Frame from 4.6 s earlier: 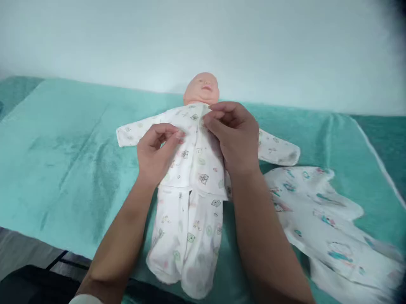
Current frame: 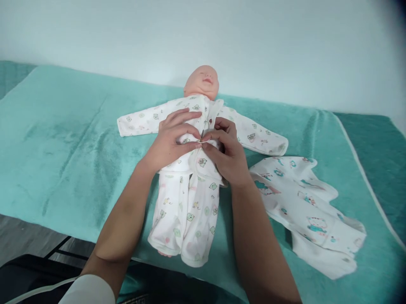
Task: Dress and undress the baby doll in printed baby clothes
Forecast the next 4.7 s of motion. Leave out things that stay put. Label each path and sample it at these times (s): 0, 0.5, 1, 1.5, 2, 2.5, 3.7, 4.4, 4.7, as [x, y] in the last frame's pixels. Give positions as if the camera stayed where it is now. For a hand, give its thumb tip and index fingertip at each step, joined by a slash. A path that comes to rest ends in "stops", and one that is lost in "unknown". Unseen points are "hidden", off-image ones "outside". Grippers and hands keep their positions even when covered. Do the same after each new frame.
green-print baby shirt: [197, 139] [197, 138] [194, 137] [198, 135] [191, 135] [213, 144] [232, 153] [228, 158] [229, 157]
left hand: [204, 143]/[199, 142] [191, 136]/[201, 140] [166, 122]/[175, 128] [194, 137]/[193, 114] [148, 120]/[146, 119] [157, 118]/[162, 110] [146, 124]/[147, 107] [153, 126]/[156, 109] [154, 126]/[156, 110]
right hand: [202, 144]/[201, 142] [208, 144]/[200, 148] [229, 136]/[229, 137] [244, 146]/[251, 142] [208, 130]/[212, 117] [232, 125]/[223, 112] unknown

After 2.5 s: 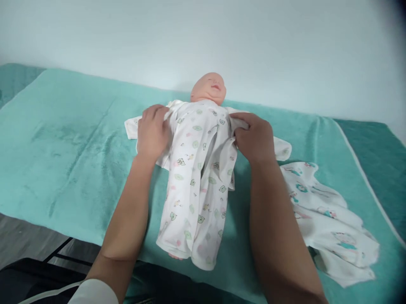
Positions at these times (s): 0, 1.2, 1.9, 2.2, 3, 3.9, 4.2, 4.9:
baby doll: [199, 150] [199, 150] [199, 150] [199, 150] [202, 151] [226, 153] [211, 156] [208, 157]
green-print baby shirt: [221, 148] [240, 156] [237, 162] [236, 160] [165, 151] [179, 149] [173, 151] [250, 170]
left hand: [167, 121]/[171, 113] [154, 126]/[155, 110] [161, 129]/[163, 112] [162, 129]/[164, 113] [162, 128]/[166, 113] [158, 131]/[161, 113] [161, 127]/[161, 106] [160, 132]/[159, 116]

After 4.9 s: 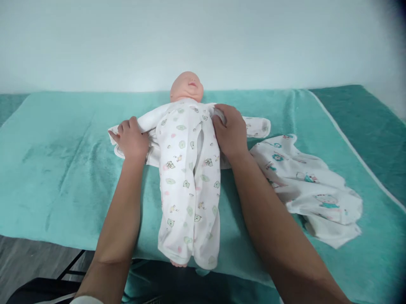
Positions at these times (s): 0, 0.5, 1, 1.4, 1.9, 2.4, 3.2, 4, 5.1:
baby doll: [188, 148] [188, 148] [187, 148] [180, 144] [171, 148] [175, 152] [151, 160] stops
green-print baby shirt: [223, 152] [226, 148] [227, 150] [226, 144] [221, 145] [215, 146] stops
green-print baby pants: [190, 182] [190, 182] [190, 182] [190, 182] [190, 182] [190, 182] [176, 194] [180, 200] [180, 206]
left hand: [141, 133]/[138, 119] [194, 109]/[204, 109] [214, 123]/[216, 122] [210, 115]/[212, 112] [186, 108]/[191, 101] [210, 123]/[212, 116] [169, 130]/[158, 118] [157, 150]/[150, 159] [158, 186]/[150, 175]
right hand: [214, 115]/[209, 105] [226, 126]/[219, 112] [225, 117]/[222, 111] [233, 115]/[228, 109] [234, 119]/[236, 108] [253, 109]/[257, 101] [179, 128]/[187, 119] [193, 144]/[209, 153] [196, 187]/[201, 175]

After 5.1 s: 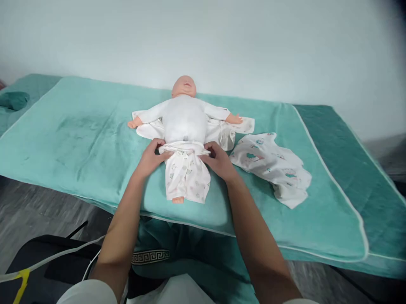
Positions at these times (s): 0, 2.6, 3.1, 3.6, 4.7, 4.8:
green-print baby pants: [187, 171] [190, 260] hidden [130, 237] [143, 179] [143, 179]
left hand: [171, 155]/[166, 147] outside/[153, 240] [124, 270]/[94, 216] [90, 142]/[73, 152] [163, 138]/[163, 133] [160, 139]/[161, 132]
right hand: [200, 158]/[204, 151] [201, 204]/[214, 182] unknown

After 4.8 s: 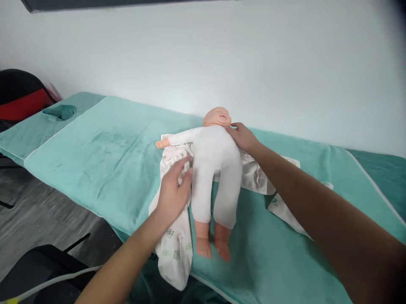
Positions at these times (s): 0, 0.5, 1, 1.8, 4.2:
baby doll: [217, 156] [212, 148] [146, 130] [147, 126] [147, 126]
green-print baby shirt: [252, 174] [252, 174] [252, 174] [241, 166] outside
green-print baby pants: [174, 226] [174, 226] [174, 226] [177, 220] outside
left hand: [193, 170]/[194, 162] [208, 161]/[204, 156] [138, 137]/[141, 141] [175, 180]/[198, 168] [119, 302]/[120, 280]
right hand: [225, 125]/[230, 124] [211, 117]/[210, 118] [156, 107]/[159, 106] [212, 166]/[208, 164] [193, 299]/[186, 288]

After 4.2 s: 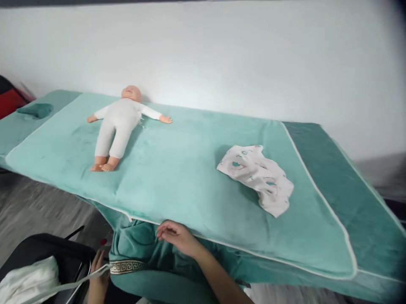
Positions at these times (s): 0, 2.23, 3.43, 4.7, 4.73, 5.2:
teal-print baby pants: [257, 173] [257, 173] [208, 151] [195, 163] [198, 166] [210, 174]
teal-print baby shirt: hidden hidden [222, 164] [223, 153] [223, 152] [211, 150]
left hand: [112, 261]/[112, 248] outside [193, 148]/[193, 147] [199, 148]/[197, 153] [199, 148]/[197, 153] [185, 143]/[189, 150]
right hand: [161, 235]/[158, 233] [199, 250]/[200, 254] [202, 162]/[201, 160] [209, 168]/[219, 159] [203, 170]/[214, 158] [219, 168]/[222, 164]

